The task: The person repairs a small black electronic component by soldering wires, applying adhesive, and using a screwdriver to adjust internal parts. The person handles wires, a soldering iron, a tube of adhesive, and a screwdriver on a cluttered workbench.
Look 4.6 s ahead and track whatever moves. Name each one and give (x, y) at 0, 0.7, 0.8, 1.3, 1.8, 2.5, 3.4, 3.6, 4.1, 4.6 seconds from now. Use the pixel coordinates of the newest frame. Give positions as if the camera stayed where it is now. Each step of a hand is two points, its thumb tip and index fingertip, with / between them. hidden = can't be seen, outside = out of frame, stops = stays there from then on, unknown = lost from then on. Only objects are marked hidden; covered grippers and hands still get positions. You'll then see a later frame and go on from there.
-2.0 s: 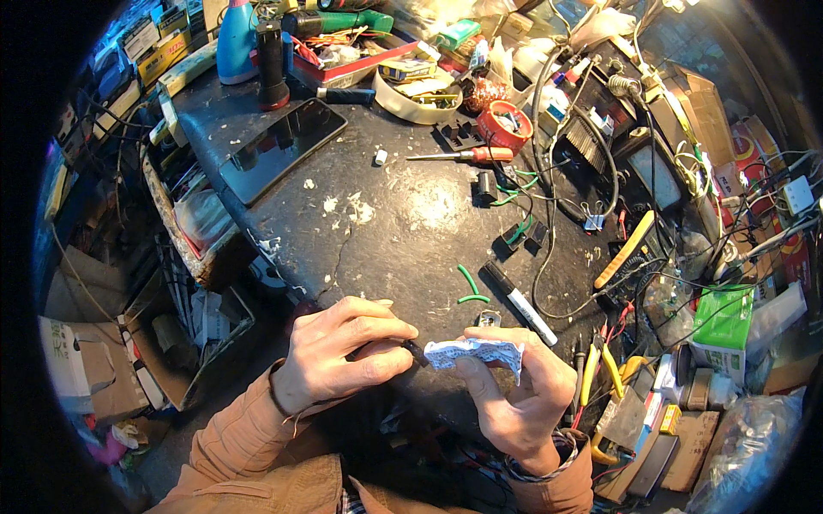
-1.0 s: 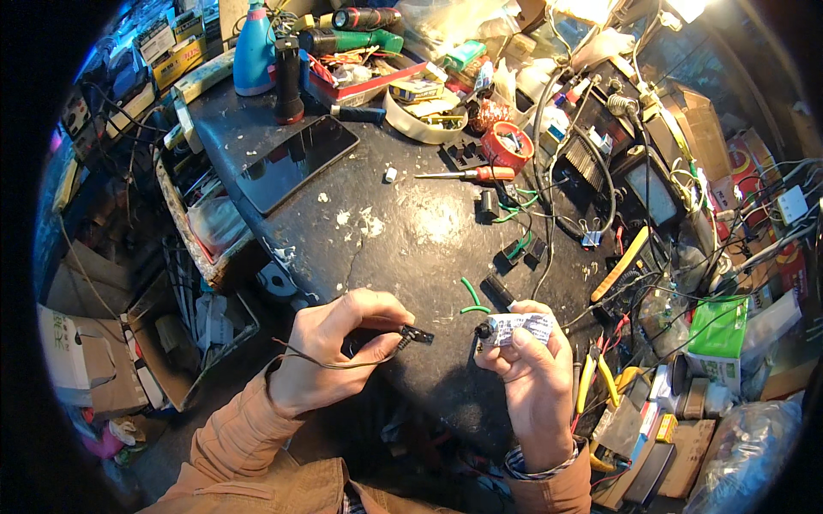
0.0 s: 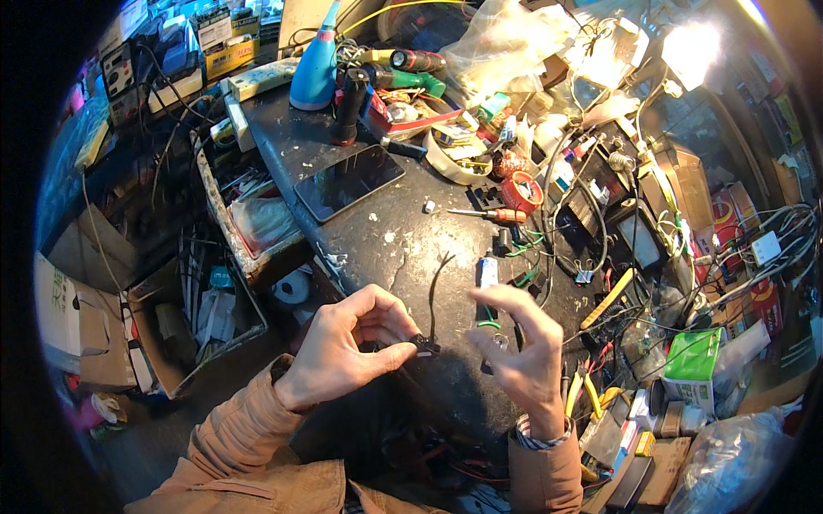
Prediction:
small black electronic component with wire lead: (424, 346) (431, 362) (432, 364) (429, 364) (419, 345) (420, 365) (436, 368) (432, 369) (429, 371) (418, 318)
left hand: (412, 354)/(406, 324) (414, 368)/(412, 341) (414, 370)/(412, 343) (409, 368)/(403, 345) (398, 349)/(396, 348) (398, 362)/(386, 339) (427, 399)/(427, 342) (430, 403)/(429, 345) (424, 397)/(423, 350) (422, 341)/(413, 302)
right hand: (470, 331)/(478, 292) (450, 341)/(450, 318) (450, 339)/(448, 314) (457, 334)/(451, 309) (588, 306)/(586, 301) (440, 394)/(441, 362) (432, 385)/(447, 378) (432, 385)/(446, 381) (436, 383)/(447, 378) (550, 350)/(553, 344)

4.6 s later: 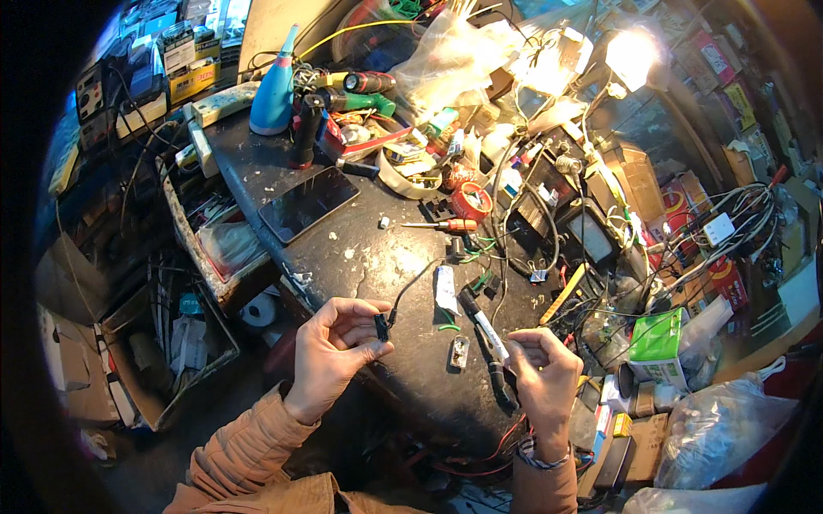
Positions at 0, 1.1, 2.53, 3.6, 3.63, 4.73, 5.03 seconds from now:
small black electronic component with wire lead: (382, 326) (368, 307) (172, 334) (134, 366) (134, 366) (139, 367) (142, 368)
left hand: (388, 348)/(376, 312) (380, 325)/(362, 295) (186, 348)/(160, 322) (143, 370)/(127, 359) (143, 370)/(126, 359) (147, 373)/(131, 362) (151, 373)/(134, 361)
right hand: (510, 345)/(513, 340) (617, 320)/(610, 346) (263, 258)/(257, 254) (231, 191)/(228, 192) (231, 189)/(227, 189) (240, 208)/(236, 209) (240, 210)/(237, 207)

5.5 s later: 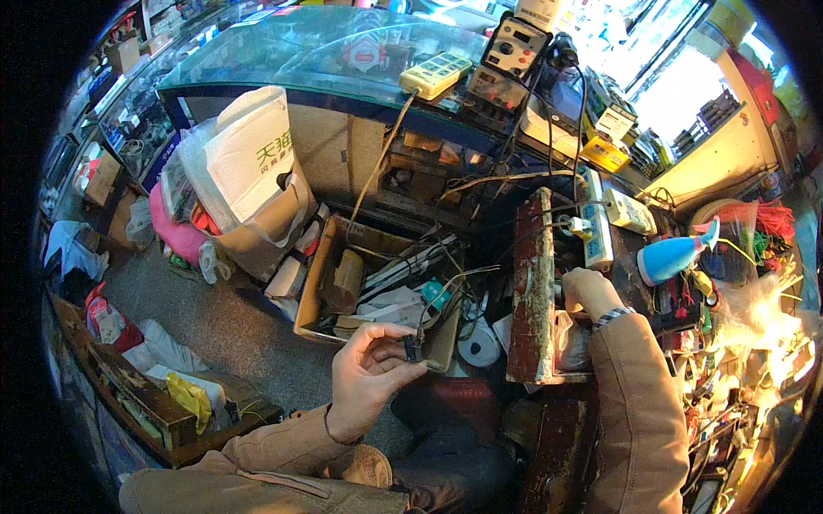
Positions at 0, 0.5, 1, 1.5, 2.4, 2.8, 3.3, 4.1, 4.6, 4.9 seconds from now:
small black electronic component with wire lead: (413, 348) (419, 348) (546, 473) (586, 507) outside stops
left hand: (421, 370)/(405, 332) (423, 367)/(405, 335) (534, 483)/(552, 458) (572, 513)/(593, 499) outside/(591, 505) stops
right hand: (572, 312)/(572, 295) (568, 285)/(573, 277) outside outside outside stops

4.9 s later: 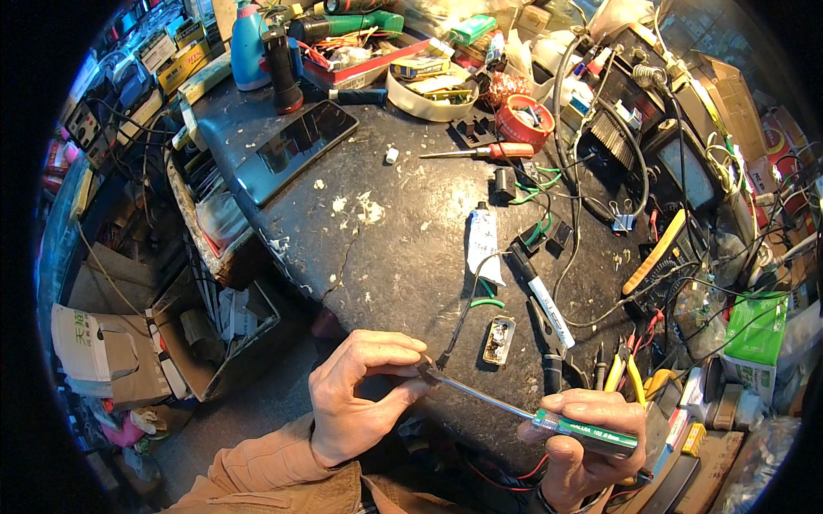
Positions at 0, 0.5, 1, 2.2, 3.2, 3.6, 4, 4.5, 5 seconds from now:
green-handled flathead screwdriver: (536, 418) (536, 421) (536, 420) (545, 424) stops
right hand: (550, 442)/(573, 397) (544, 450)/(569, 404) (560, 435)/(584, 396) (566, 444)/(584, 412) (562, 451)/(580, 423) (558, 452)/(583, 425) (558, 455)/(585, 428) (562, 449)/(585, 420) (565, 445)/(586, 414)

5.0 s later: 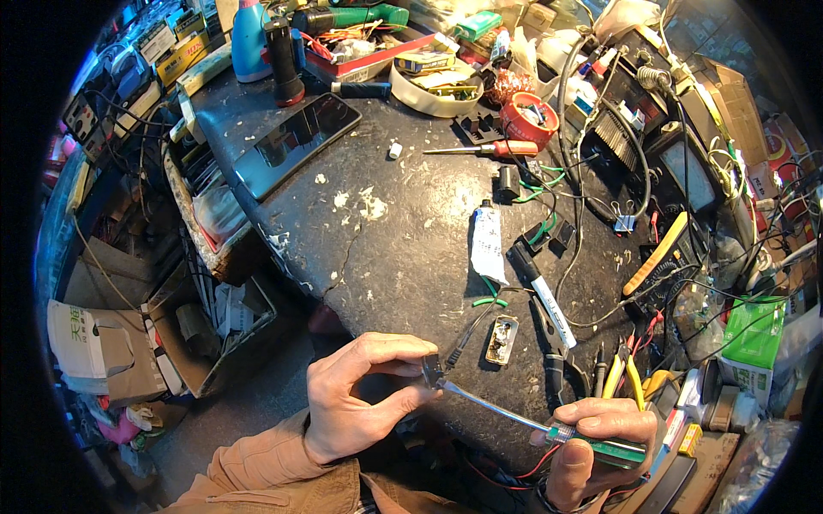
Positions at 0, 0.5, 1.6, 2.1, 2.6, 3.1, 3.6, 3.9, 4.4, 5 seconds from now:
right hand: (570, 446)/(590, 415) (581, 453)/(602, 421) (560, 459)/(590, 433) (560, 465)/(593, 438) (554, 465)/(587, 439) (561, 460)/(590, 431) (562, 453)/(588, 415) (561, 450)/(586, 412) (559, 454)/(584, 417) (559, 452)/(585, 421)

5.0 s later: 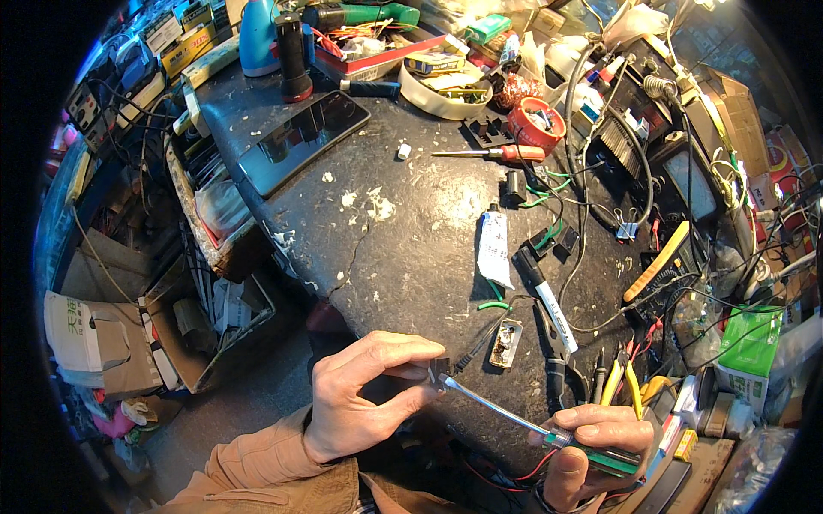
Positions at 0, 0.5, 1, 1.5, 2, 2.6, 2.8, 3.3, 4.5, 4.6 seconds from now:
right hand: (564, 454)/(588, 424) (565, 454)/(587, 427) (564, 455)/(588, 429) (566, 450)/(588, 429) (568, 455)/(589, 433) (566, 457)/(590, 428) (569, 455)/(592, 427) (570, 454)/(591, 429) (565, 467)/(598, 439) (559, 474)/(595, 447)

